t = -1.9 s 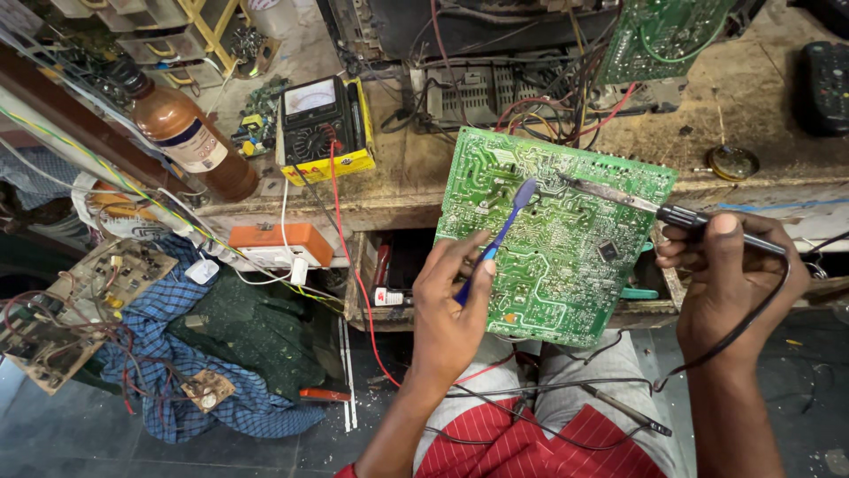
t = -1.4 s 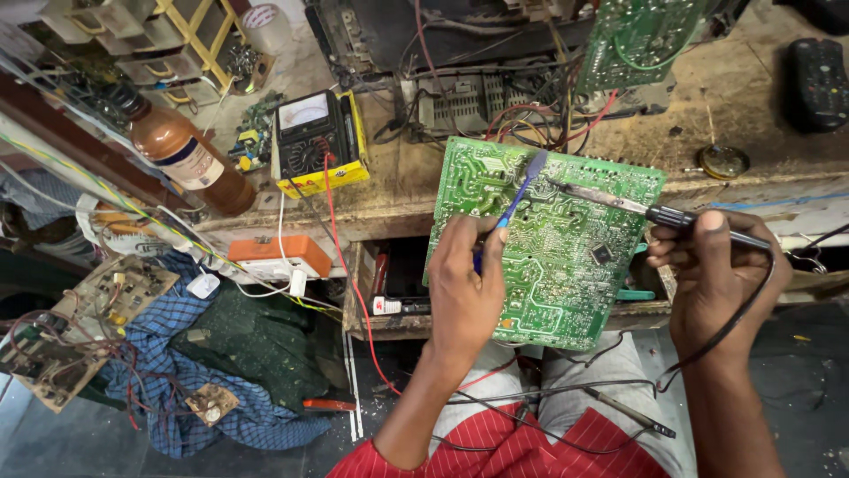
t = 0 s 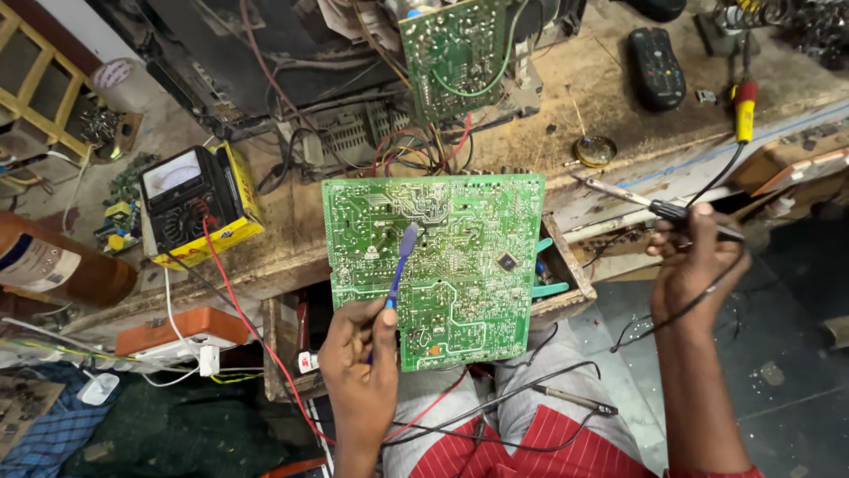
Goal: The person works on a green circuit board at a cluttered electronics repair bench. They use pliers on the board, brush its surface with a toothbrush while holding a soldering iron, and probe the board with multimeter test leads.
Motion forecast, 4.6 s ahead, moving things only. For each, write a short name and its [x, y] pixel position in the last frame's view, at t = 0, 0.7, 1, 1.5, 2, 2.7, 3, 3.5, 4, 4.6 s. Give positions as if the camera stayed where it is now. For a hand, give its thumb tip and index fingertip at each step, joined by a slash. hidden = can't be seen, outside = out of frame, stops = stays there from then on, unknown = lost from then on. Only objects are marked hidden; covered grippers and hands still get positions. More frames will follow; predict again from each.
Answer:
blue toothbrush: [395, 285] [380, 288] [361, 287] [316, 296] stops
black-handled soldering iron: [659, 208] [674, 132] [707, 118] [428, 161] [351, 167] [351, 166] [355, 169] [382, 187] [327, 116] [471, 145]
large green circuit board: [434, 266] [434, 266] [434, 266] [417, 266] [410, 268] [415, 266] [417, 266] [423, 270] [431, 272] [443, 272]
left hand: [388, 317]/[383, 306] [376, 312]/[371, 303] [359, 311]/[354, 301] [339, 312]/[316, 304] [330, 313]/[325, 303] [332, 310]/[329, 303] [334, 311]/[328, 302] [335, 310]/[330, 303] [339, 311]/[334, 306] [343, 309]/[339, 305]
right hand: [707, 207]/[695, 219] [703, 118]/[704, 135] [746, 101]/[724, 123] [402, 163]/[445, 150] [306, 144]/[364, 126] [304, 141]/[352, 117] [303, 123]/[344, 108] [317, 120]/[359, 113] [352, 141]/[379, 131] [442, 108]/[494, 114]

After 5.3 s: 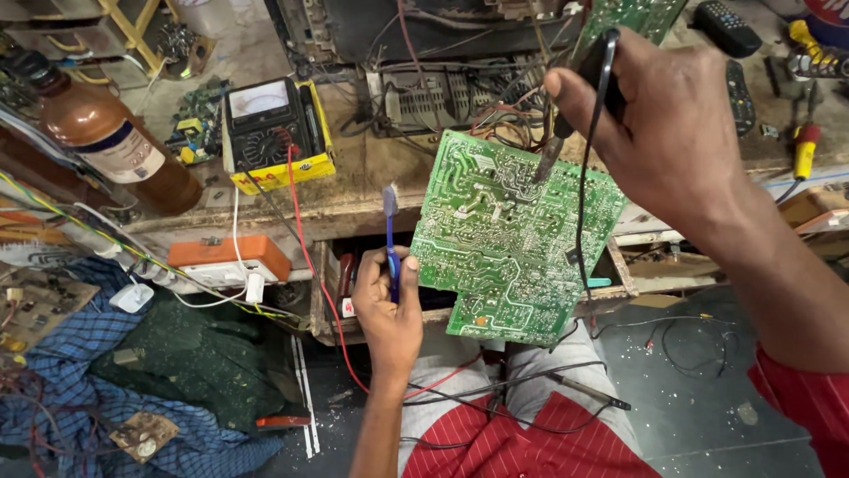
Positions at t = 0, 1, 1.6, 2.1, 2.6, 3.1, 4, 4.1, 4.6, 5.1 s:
black-handled soldering iron: [568, 119] hidden [679, 170] [658, 161] [656, 157] [596, 282] [589, 266] [588, 267] [598, 260] [627, 245]
right hand: [548, 78]/[588, 81] [487, 77]/[510, 86] [747, 126]/[713, 162] [725, 126]/[695, 158] [725, 125]/[689, 154] [610, 317]/[620, 296] [598, 302]/[608, 281] [597, 301]/[607, 281] [603, 295]/[615, 273] [668, 267]/[652, 249]

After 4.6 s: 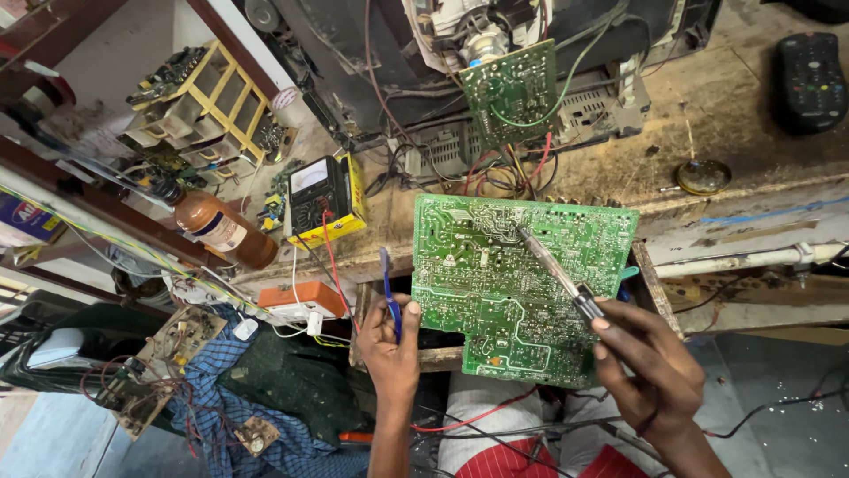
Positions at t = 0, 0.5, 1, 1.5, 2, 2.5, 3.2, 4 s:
black-handled soldering iron: [585, 304] [631, 284] [603, 288] [595, 289] [587, 291] [594, 295] [623, 292] [679, 328]
large green circuit board: [520, 285] [518, 283] [516, 287] [518, 284] [516, 284] [516, 285] [514, 286] [495, 286]
left hand: [413, 307]/[407, 303] [414, 307]/[408, 303] [409, 308]/[403, 303] [405, 309]/[398, 303] [406, 310]/[400, 305] [407, 310]/[401, 303] [410, 308]/[403, 304] [395, 311]/[393, 301]
right hand: [597, 342]/[601, 320] [679, 311]/[666, 288] [660, 302]/[630, 285] [651, 302]/[617, 289] [643, 310]/[611, 293] [651, 313]/[623, 295] [687, 316]/[653, 295] [718, 321]/[702, 342]

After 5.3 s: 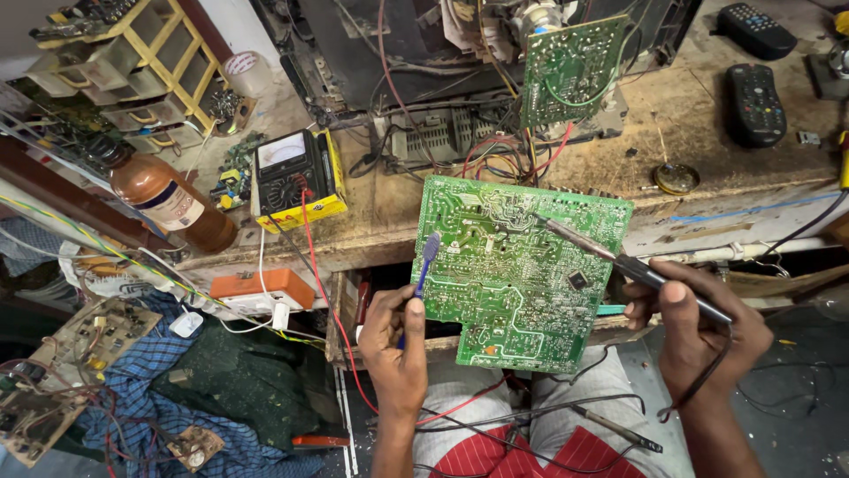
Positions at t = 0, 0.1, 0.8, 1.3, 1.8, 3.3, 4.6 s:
blue toothbrush: [419, 288] [419, 289] [420, 292] [420, 290] [422, 291] [422, 295] [523, 270]
black-handled soldering iron: [627, 266] [625, 266] [614, 266] [619, 266] [619, 266] [610, 257] [797, 256]
left hand: [416, 303]/[416, 291] [417, 304]/[417, 291] [417, 304]/[419, 291] [419, 305]/[419, 291] [421, 305]/[420, 292] [420, 308]/[422, 296] [514, 283]/[510, 282]
right hand: [674, 280]/[657, 267] [667, 279]/[654, 266] [646, 285]/[651, 265] [657, 281]/[653, 267] [657, 279]/[652, 266] [632, 276]/[633, 246] outside/[839, 277]

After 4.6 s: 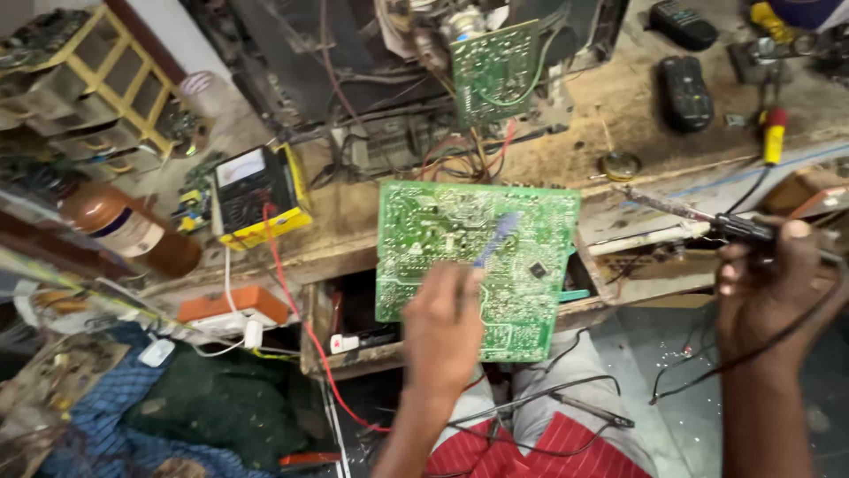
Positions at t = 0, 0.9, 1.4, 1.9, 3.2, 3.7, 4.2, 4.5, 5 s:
blue toothbrush: [482, 260] [404, 290] [398, 287] [398, 288] [405, 290] [406, 289] [422, 275] [450, 247] [449, 252]
black-handled soldering iron: [731, 226] [702, 169] [682, 196] [586, 227] [569, 235] [572, 242] [571, 235] [569, 239] [581, 232]
left hand: [474, 274]/[471, 273] [400, 307]/[392, 300] [396, 299]/[390, 297] [396, 301]/[388, 299] [402, 302]/[395, 298] [405, 302]/[399, 300] [420, 288]/[412, 288] [448, 258]/[440, 261] [447, 263]/[436, 264]
right hand: [795, 237]/[768, 241] [746, 164]/[740, 173] [755, 195]/[728, 208] [627, 224]/[626, 221] [595, 241]/[622, 238] [609, 252]/[623, 239] [608, 242]/[614, 233] [603, 241]/[614, 237] [635, 224]/[626, 232]

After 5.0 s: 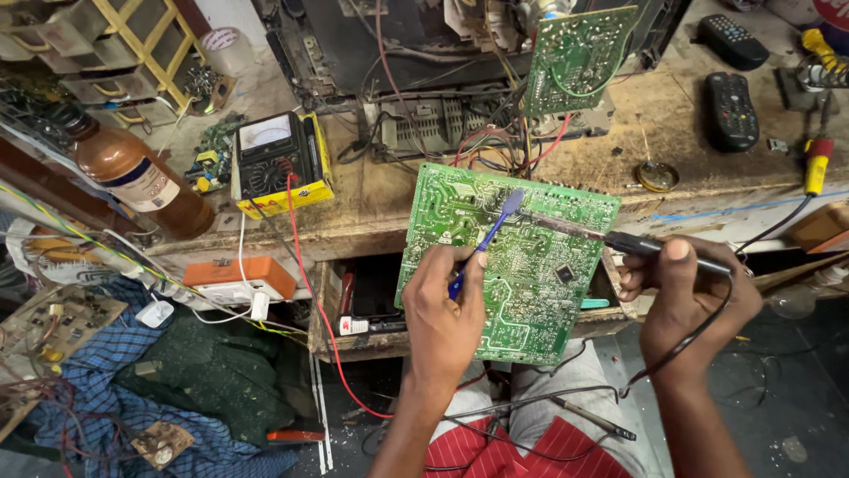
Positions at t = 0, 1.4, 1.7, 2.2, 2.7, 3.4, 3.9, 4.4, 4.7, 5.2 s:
blue toothbrush: [483, 246] [490, 234] [511, 254] [515, 257] [377, 266] [361, 276] stops
black-handled soldering iron: [621, 242] [604, 252] [659, 256] [744, 254] [702, 255] [681, 262] [710, 264] [701, 278] [717, 269] [743, 190]
left hand: [479, 258]/[467, 257] [483, 246]/[475, 243] [503, 262]/[497, 262] [502, 274]/[504, 266] [378, 288]/[368, 283] [365, 288]/[363, 291] stops
right hand: [684, 239]/[668, 247] [636, 263]/[646, 256] [712, 266]/[715, 261] [819, 277]/[782, 280] [753, 258]/[724, 265] [732, 259]/[684, 263] [761, 271]/[713, 276] [748, 283]/[705, 274] [781, 270]/[740, 274] [792, 191]/[777, 202]

